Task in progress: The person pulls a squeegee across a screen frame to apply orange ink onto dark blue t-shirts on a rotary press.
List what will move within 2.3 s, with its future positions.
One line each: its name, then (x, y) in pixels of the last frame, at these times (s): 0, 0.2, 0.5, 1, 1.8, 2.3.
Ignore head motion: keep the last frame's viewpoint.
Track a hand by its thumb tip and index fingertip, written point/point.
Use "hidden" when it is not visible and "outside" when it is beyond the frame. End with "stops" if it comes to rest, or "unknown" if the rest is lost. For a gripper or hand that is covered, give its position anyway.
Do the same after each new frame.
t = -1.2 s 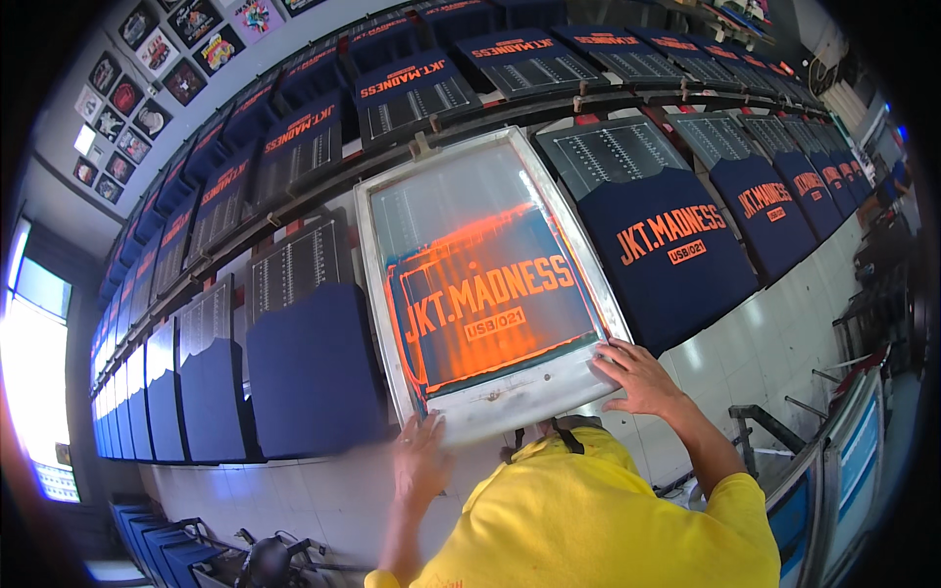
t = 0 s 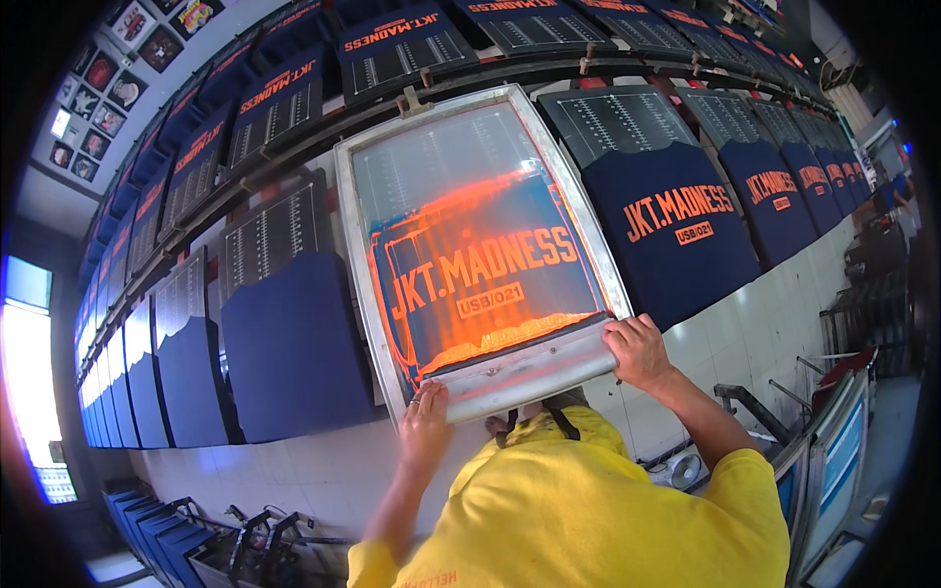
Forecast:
long metal squeegee: (520, 375) (511, 335) (491, 263) (478, 253) (493, 338) (463, 242)
left hand: (435, 414)/(441, 388) (424, 380)/(431, 353) (408, 310)/(413, 288) (392, 301)/(396, 281) (406, 378)/(411, 353) (377, 277)/(385, 258)
right hand: (617, 346)/(610, 339) (606, 309)/(599, 301) (578, 239)/(572, 231) (569, 231)/(565, 220) (590, 315)/(582, 309) (553, 228)/(548, 219)

